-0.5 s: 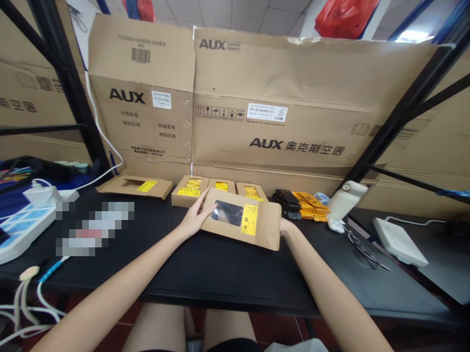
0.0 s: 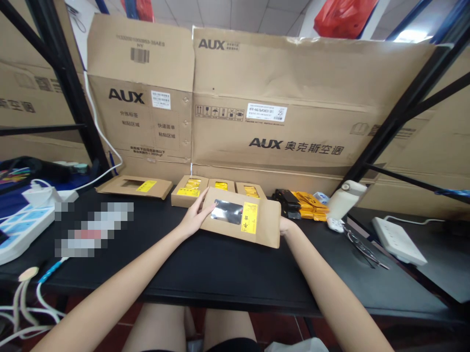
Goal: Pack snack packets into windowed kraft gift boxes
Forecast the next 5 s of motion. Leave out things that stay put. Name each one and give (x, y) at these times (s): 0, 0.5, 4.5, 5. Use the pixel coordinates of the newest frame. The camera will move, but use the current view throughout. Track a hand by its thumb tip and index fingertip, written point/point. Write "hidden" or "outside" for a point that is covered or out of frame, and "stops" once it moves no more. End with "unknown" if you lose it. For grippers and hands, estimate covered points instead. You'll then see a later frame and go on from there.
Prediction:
left hand: (215, 204)/(208, 187) (213, 202)/(207, 187) (224, 222)/(220, 205) (224, 221)/(220, 204)

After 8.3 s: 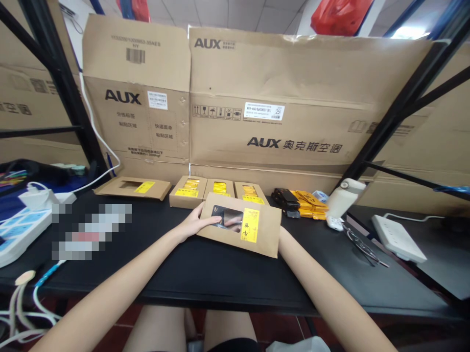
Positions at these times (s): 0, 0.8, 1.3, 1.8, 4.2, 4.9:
windowed kraft gift box with yellow label: (239, 223) (239, 222) (239, 223) (239, 223) (234, 209) (228, 202)
left hand: (221, 217)/(218, 205) (220, 218)/(218, 204) (221, 218)/(218, 204) (221, 217)/(218, 204) (217, 208)/(210, 196) (212, 204)/(206, 194)
right hand: (240, 213)/(229, 223) (239, 214)/(227, 221) (240, 213)/(228, 220) (239, 212)/(228, 219) (250, 201)/(243, 206) (275, 203)/(281, 193)

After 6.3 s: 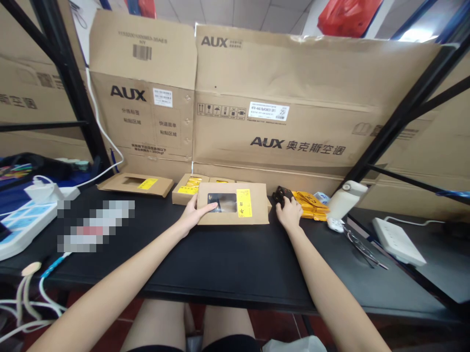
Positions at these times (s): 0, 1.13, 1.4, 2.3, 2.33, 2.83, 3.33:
black snack packet: (284, 194) (281, 195) (286, 192) (291, 186) (291, 186) (277, 189) (268, 202)
right hand: (279, 203)/(284, 197) (281, 200)/(281, 191) (294, 196)/(294, 189) (291, 187)/(294, 192) (290, 187)/(293, 192) (284, 188)/(285, 189) (262, 196)/(259, 194)

